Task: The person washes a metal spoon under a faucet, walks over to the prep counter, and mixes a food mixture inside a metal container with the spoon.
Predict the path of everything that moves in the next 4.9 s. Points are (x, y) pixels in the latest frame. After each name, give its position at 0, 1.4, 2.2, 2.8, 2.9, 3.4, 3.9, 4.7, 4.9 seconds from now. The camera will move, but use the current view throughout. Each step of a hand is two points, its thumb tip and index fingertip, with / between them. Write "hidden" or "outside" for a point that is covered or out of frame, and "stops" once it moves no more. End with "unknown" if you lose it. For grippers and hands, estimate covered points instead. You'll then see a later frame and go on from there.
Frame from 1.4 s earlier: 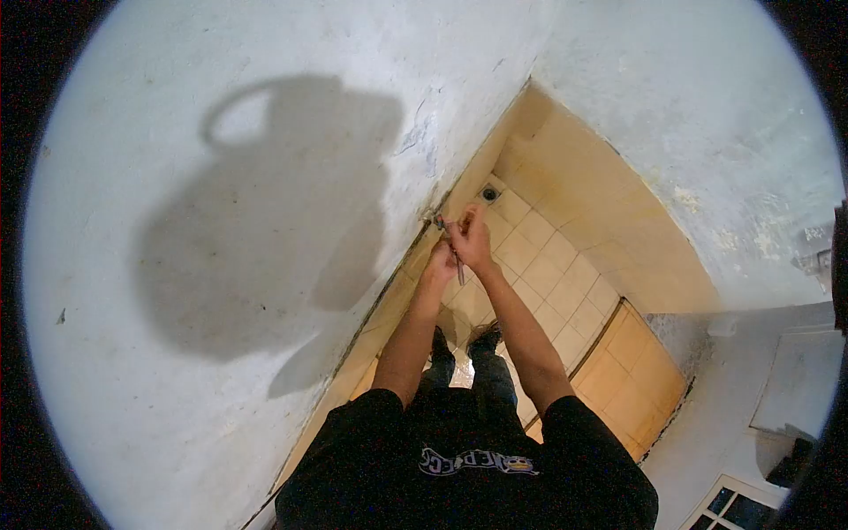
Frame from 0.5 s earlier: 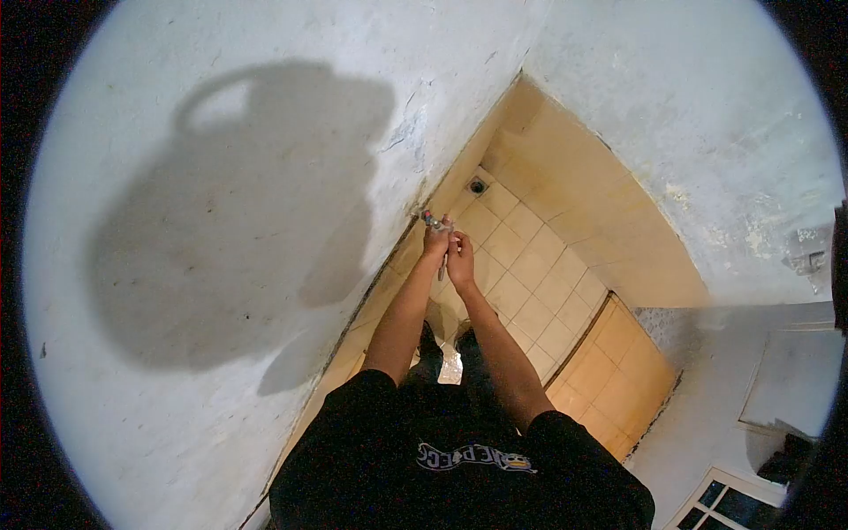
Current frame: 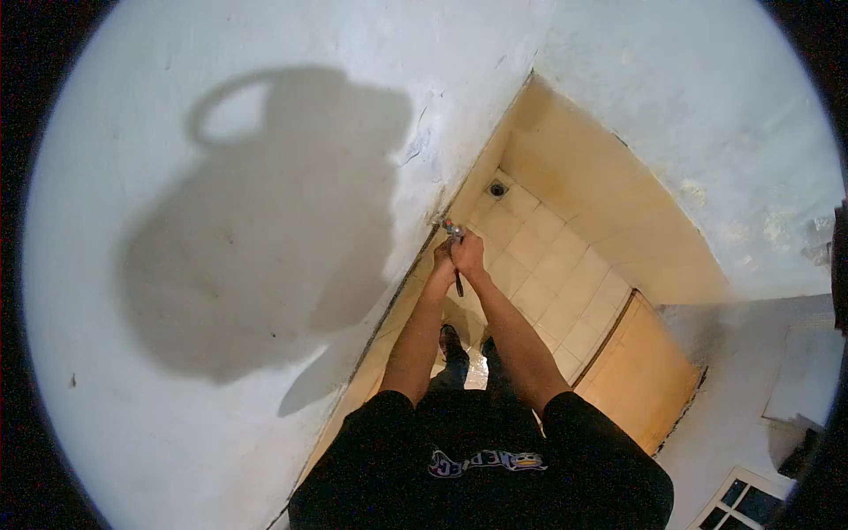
metal spoon: (457, 262) (462, 245) (466, 245) (463, 246) (461, 247) (451, 247) (464, 243) (478, 274) (508, 316)
left hand: (456, 237)/(461, 241) (465, 220)/(470, 222) (470, 224)/(474, 226) (459, 217)/(470, 224) (458, 220)/(468, 225) (445, 229)/(452, 228) (464, 224)/(467, 226) (480, 255)/(482, 262) (512, 297)/(514, 309)
right hand: (453, 233)/(455, 231) (462, 238)/(464, 240) (469, 237)/(470, 242) (466, 242)/(471, 228) (466, 240)/(472, 227) (447, 225)/(448, 221) (475, 216)/(477, 208) (486, 241)/(499, 228) (520, 289)/(514, 279)

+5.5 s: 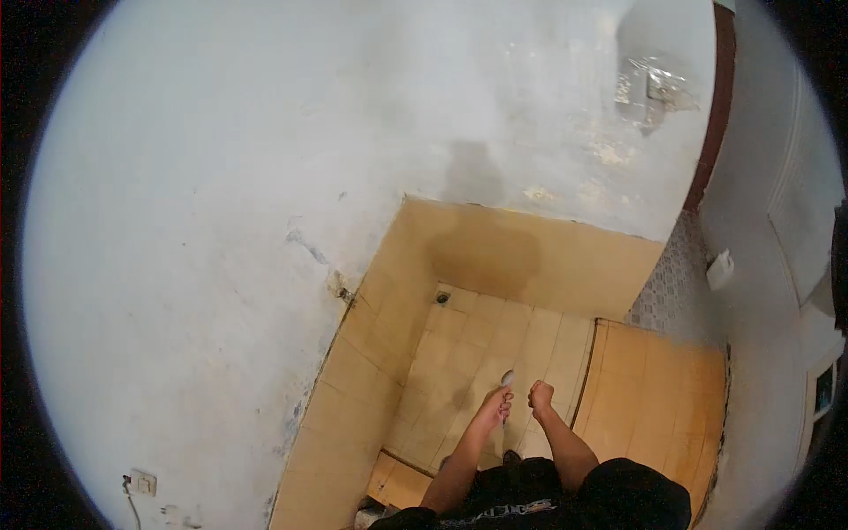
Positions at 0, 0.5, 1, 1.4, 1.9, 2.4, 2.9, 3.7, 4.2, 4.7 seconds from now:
metal spoon: (505, 394) (505, 447) (535, 515) outside outside outside hidden hidden hidden hidden
left hand: (507, 386)/(506, 391) (506, 434)/(508, 444) (536, 519)/(538, 529) outside outside outside unknown
right hand: (535, 384)/(532, 389) (510, 418)/(505, 425) (531, 498)/(525, 500) (627, 500)/(623, 504) outside outside unknown

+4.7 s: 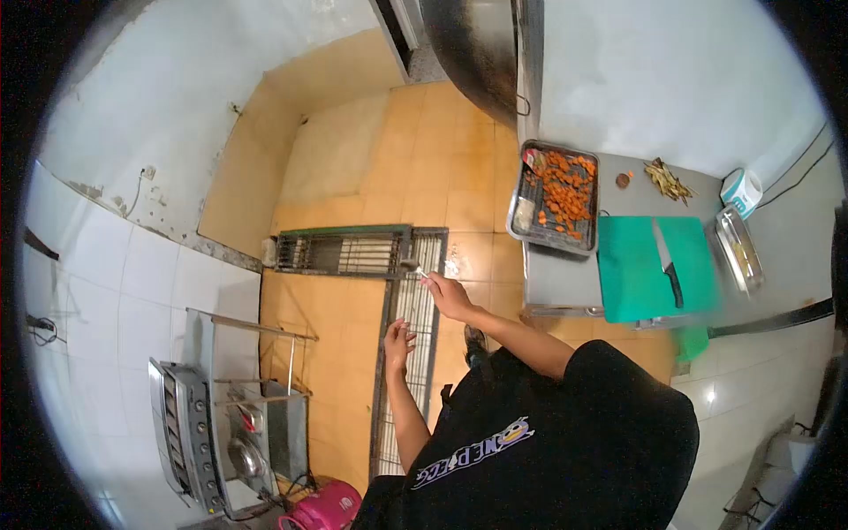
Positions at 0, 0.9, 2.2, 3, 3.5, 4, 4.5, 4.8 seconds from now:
metal spoon: (420, 272) (591, 326) (714, 265) (689, 260) (694, 261) (701, 253) (694, 253) (694, 256)
black-handled kitchen knife: (668, 262) (668, 262) (648, 219) (644, 203) stops
left hand: (405, 324)/(404, 319) (563, 320)/(559, 316) (640, 233)/(637, 221) (668, 312)/(660, 279) (666, 309)/(662, 273) (670, 276)/(668, 259) (671, 255)/(671, 248) (669, 251)/(669, 244)
right hand: (428, 285)/(426, 286) (600, 331)/(594, 339) (718, 271)/(712, 274) (696, 270)/(694, 266) (702, 267)/(697, 270) (710, 265)/(705, 262) (700, 269)/(699, 254) (709, 265)/(708, 252)

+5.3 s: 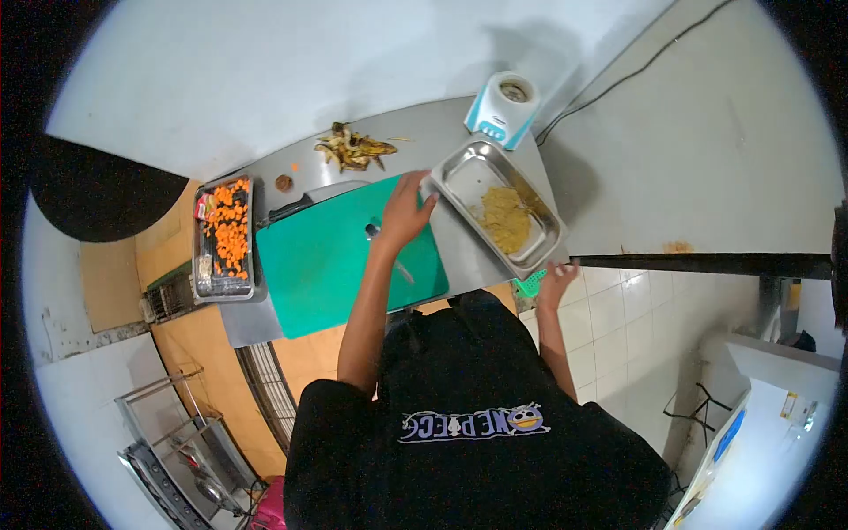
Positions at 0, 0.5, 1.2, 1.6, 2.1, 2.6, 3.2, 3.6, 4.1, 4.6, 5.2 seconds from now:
metal spoon: (390, 253) (390, 253) (385, 248) (382, 244) (387, 243) (399, 223) (350, 257) (361, 251) (354, 247) (356, 260) (343, 265)
rectangular metal container of yellow mash: (498, 207) (493, 205) (317, 298) (302, 301) (301, 292) (324, 277) stops
left hand: (433, 197)/(426, 175) (434, 171)/(429, 162) (271, 349)/(265, 324) (257, 341)/(251, 309) (261, 331)/(249, 298) (285, 314)/(266, 290) (291, 263)/(293, 250) stops
right hand: (553, 258)/(578, 258) (545, 250)/(553, 239) (374, 252)/(372, 242) (387, 262)/(388, 246) (393, 251)/(396, 247) (402, 233)/(396, 218) (366, 271)/(350, 251) (366, 262)/(364, 249) (359, 259)/(365, 256) (360, 270)/(362, 265) (351, 276)/(349, 269)

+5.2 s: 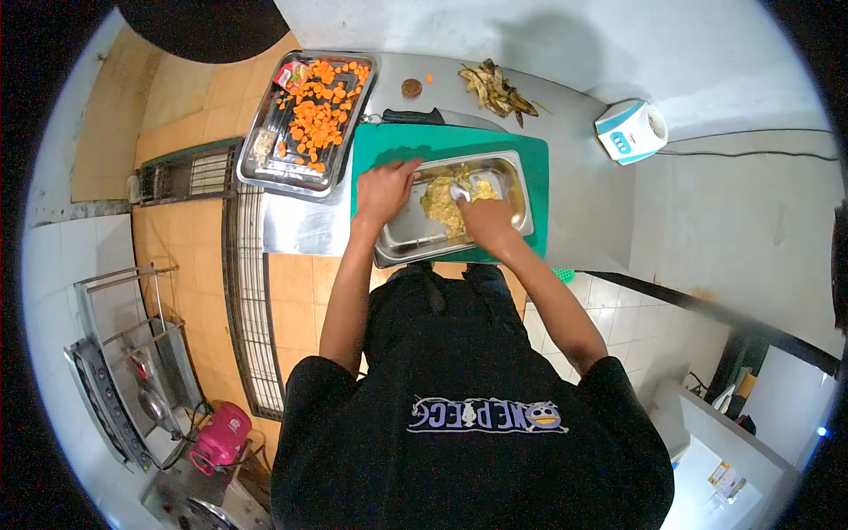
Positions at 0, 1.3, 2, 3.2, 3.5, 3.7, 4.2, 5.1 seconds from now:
metal spoon: (464, 199) (474, 182) (482, 196) (474, 193) (481, 189) (472, 187) stops
right hand: (473, 213)/(467, 205) (483, 203)/(475, 195) (489, 201)/(490, 201) (487, 201)/(484, 195) (486, 187)/(495, 182) (475, 183)/(491, 176) (466, 188)/(490, 175) (469, 181)/(486, 171)

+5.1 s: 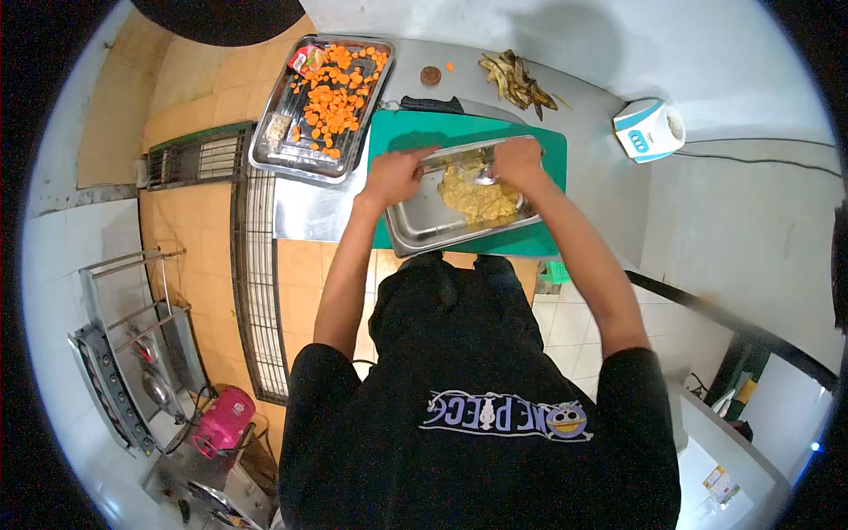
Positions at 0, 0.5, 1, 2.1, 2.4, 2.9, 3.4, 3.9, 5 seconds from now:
metal spoon: (489, 175) (490, 171) (492, 172) (487, 163) (493, 164) (460, 176) (469, 179) (487, 173) (489, 177)
left hand: (423, 164)/(433, 149) (417, 169)/(421, 153) (413, 173)/(415, 160) (413, 177)/(412, 164) (412, 178)/(411, 166) (411, 181)/(411, 168) (412, 183)/(410, 167) (396, 187)/(397, 168) (396, 187)/(397, 169)
right hand: (487, 172)/(504, 163) (486, 172)/(504, 163) (493, 174)/(508, 168) (485, 171)/(506, 162) (486, 169)/(507, 162) (460, 177)/(483, 169) (467, 183)/(490, 172) (479, 178)/(500, 171) (482, 169)/(497, 162)

